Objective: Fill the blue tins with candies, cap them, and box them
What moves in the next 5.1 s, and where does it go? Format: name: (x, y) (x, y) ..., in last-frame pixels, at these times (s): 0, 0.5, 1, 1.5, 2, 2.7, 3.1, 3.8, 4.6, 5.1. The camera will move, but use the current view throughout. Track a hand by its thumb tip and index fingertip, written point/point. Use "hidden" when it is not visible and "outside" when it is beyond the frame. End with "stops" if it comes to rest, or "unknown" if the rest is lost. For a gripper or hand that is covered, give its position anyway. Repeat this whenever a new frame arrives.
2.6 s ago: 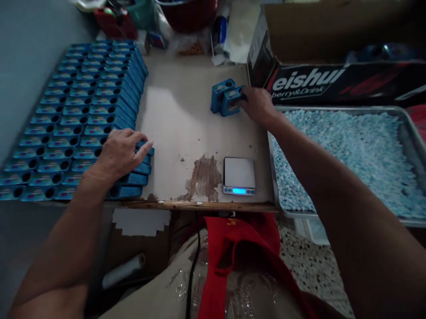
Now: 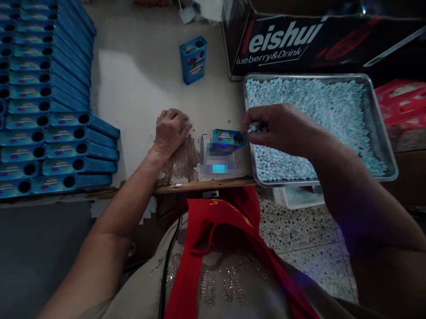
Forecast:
right hand: (249, 137)/(240, 137) (242, 142)/(231, 138) (274, 125)/(281, 125) (259, 138)/(259, 136) (254, 131)/(250, 133) (250, 132)/(240, 137) (242, 131)/(239, 138) (248, 131)/(240, 139) (247, 131)/(238, 142) (242, 131)/(235, 140)

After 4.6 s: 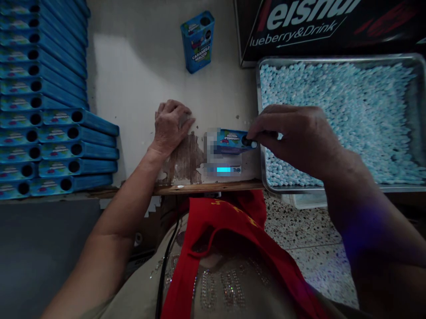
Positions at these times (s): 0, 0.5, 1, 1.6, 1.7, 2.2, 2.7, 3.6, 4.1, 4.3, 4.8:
blue candy tin: (232, 142) (232, 142) (232, 142) (232, 142) (232, 142) (232, 142) (232, 142) (232, 142) (233, 140) (259, 118) (320, 98)
left hand: (193, 119)/(190, 115) (193, 119)/(189, 115) (192, 118)/(189, 115) (192, 119)/(190, 115) (192, 120)/(189, 114) (192, 118)/(189, 113) (192, 118)/(190, 114) (195, 116)/(190, 113) (227, 145)/(220, 129) (244, 122)/(252, 110) (294, 100)/(309, 106)
right hand: (258, 132)/(247, 145) (253, 132)/(243, 141) (252, 131)/(243, 140) (248, 131)/(247, 137) (251, 129)/(250, 134) (282, 117)/(287, 118) (276, 144)/(278, 141) (275, 143)/(271, 141) (280, 109)/(281, 112) (304, 89)/(281, 111) (296, 100)/(289, 107)

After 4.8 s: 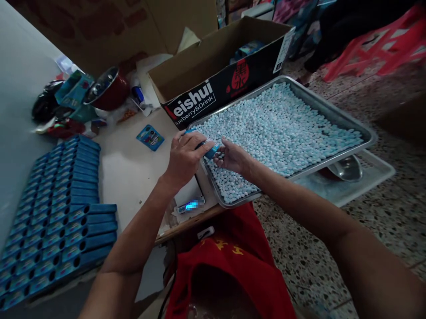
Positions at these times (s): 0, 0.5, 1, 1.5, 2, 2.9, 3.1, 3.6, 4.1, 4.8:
blue candy tin: (205, 146) (177, 169) (177, 191) (179, 193) (179, 193) (202, 164) (195, 161) (183, 176) (176, 193) (180, 193)
left hand: (203, 149)/(216, 146) (182, 173)/(172, 165) (182, 197)/(172, 186) (164, 205)/(158, 199) (164, 206)/(160, 202) (199, 165)/(200, 159) (199, 165)/(193, 158) (189, 182)/(181, 173) (183, 197)/(174, 188) (187, 194)/(181, 187)
right hand: (222, 138)/(216, 146) (216, 152)/(214, 146) (219, 149)/(218, 148) (218, 150)/(217, 150) (218, 159)/(216, 156) (208, 137)/(212, 156) (210, 140)/(212, 155) (203, 153)/(201, 153) (187, 163)/(186, 156) (167, 187)/(169, 191)

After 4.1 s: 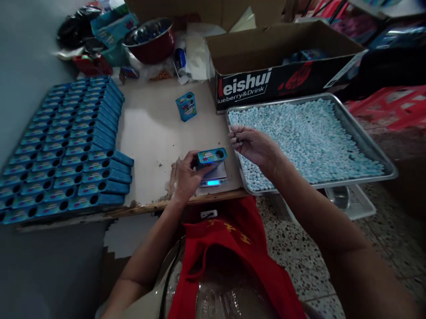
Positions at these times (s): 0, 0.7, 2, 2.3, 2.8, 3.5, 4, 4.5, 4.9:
blue candy tin: (212, 159) (210, 162) (215, 161) (215, 161) (216, 152) (154, 150) (110, 148) stops
blue candy tin: (186, 106) (186, 106) (186, 106) (186, 106) (186, 106) (186, 106) (207, 147) (214, 166) (214, 166)
left hand: (214, 166)/(205, 156) (216, 166)/(207, 158) (186, 163)/(182, 160) (189, 161)/(183, 159) (213, 159)/(218, 146) (164, 121)/(156, 109) (211, 154)/(208, 143) (204, 183)/(193, 154) (180, 183)/(175, 175)
right hand: (231, 135)/(233, 128) (209, 150)/(206, 155) (244, 149)/(244, 148) (229, 142)/(229, 143) (241, 154)/(239, 147) (242, 146)/(238, 142) (248, 149)/(249, 144) (246, 146)/(249, 137) (250, 148)/(250, 147)

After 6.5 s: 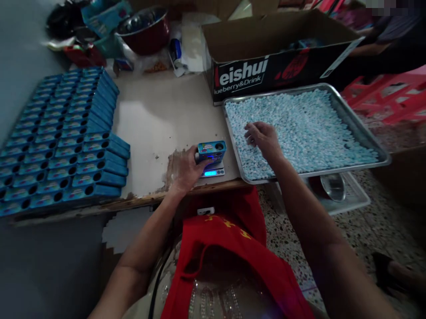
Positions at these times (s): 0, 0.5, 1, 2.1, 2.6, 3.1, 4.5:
blue candy tin: (211, 152) (255, 114) (259, 115) (208, 153) (208, 153) (208, 153) (254, 113)
left hand: (212, 159)/(203, 149) (246, 114)/(254, 116) (250, 111)/(254, 110) (189, 156)/(178, 148) (187, 161)/(181, 156) (196, 163)/(184, 150) (243, 112)/(250, 108)
right hand: (245, 122)/(245, 132) (257, 111)/(247, 126) (256, 114)/(253, 125) (252, 122)/(256, 125) (248, 129)/(251, 131) (248, 134)/(246, 131) (258, 117)/(247, 124)

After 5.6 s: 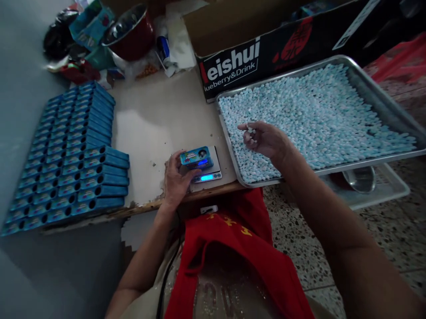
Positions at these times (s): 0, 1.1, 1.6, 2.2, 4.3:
left hand: (201, 168)/(186, 154) (173, 173)/(164, 165) (177, 176)/(172, 169) (189, 171)/(184, 162) (203, 162)/(197, 151)
right hand: (244, 125)/(242, 126) (230, 135)/(239, 136) (217, 130)/(226, 129) (198, 155)/(202, 155) unknown

